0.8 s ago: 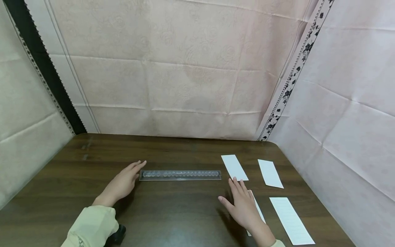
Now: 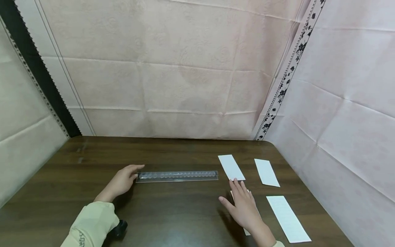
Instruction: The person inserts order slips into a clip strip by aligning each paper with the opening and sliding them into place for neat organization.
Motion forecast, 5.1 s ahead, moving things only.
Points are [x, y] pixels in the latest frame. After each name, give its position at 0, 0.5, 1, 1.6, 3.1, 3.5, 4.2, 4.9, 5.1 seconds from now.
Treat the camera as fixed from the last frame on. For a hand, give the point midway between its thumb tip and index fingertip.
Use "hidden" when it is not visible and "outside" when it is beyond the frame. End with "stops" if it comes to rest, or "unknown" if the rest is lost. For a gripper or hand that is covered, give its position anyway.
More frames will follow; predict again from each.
white lined paper slip: [246, 211] [246, 211] [246, 211] [246, 211] [244, 210] [241, 207] [238, 199] [232, 195] [228, 194]

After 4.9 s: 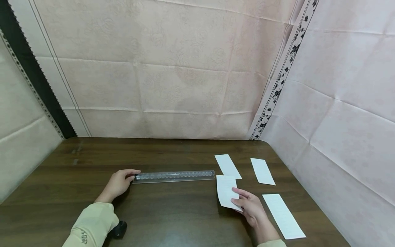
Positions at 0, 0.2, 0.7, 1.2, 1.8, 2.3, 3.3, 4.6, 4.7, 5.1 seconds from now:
white lined paper slip: [229, 193] [226, 191] [220, 190] [216, 189] [212, 189] [209, 188] [203, 190] [194, 191] [194, 191] [191, 191]
right hand: [229, 195] [227, 194] [222, 193] [217, 192] [214, 191] [211, 191] [205, 192] [196, 193] stops

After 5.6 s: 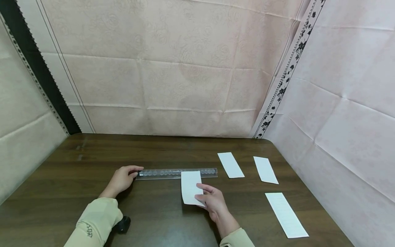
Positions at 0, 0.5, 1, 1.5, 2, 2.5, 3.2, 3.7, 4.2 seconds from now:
white lined paper slip: [192, 189] [190, 189] [186, 189] [183, 189] [181, 189] [177, 190] [170, 192] [165, 192] [160, 191]
right hand: [194, 192] [191, 191] [188, 191] [185, 192] [182, 192] [178, 193] [172, 195] [167, 195] [162, 195]

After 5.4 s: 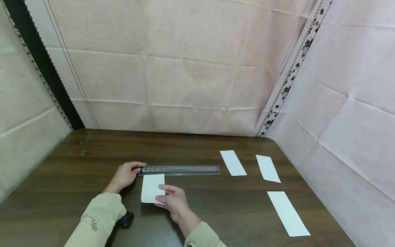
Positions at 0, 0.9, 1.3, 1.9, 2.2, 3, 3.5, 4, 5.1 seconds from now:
white lined paper slip: [153, 189] [147, 188] [147, 187] [148, 184] [148, 183] [148, 184] [150, 183] [153, 182] [159, 182]
right hand: [155, 193] [149, 191] [149, 190] [149, 187] [149, 186] [152, 187] [154, 187] [156, 187] [162, 187]

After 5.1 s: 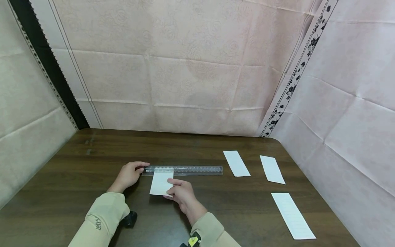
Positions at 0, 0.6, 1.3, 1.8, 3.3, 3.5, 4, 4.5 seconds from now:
white lined paper slip: [162, 182] [164, 182] [167, 182] [171, 182] [180, 182] [181, 182] [183, 183] [185, 182]
right hand: [165, 187] [168, 187] [171, 187] [174, 187] [184, 188] [184, 187] [187, 188] [189, 188]

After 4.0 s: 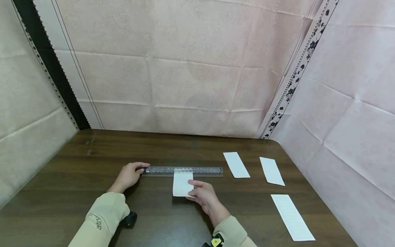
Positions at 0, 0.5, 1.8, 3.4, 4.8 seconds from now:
white lined paper slip: [183, 183] [185, 183] [193, 183] [205, 183] [213, 184]
right hand: [187, 188] [188, 189] [197, 188] [209, 188] [216, 188]

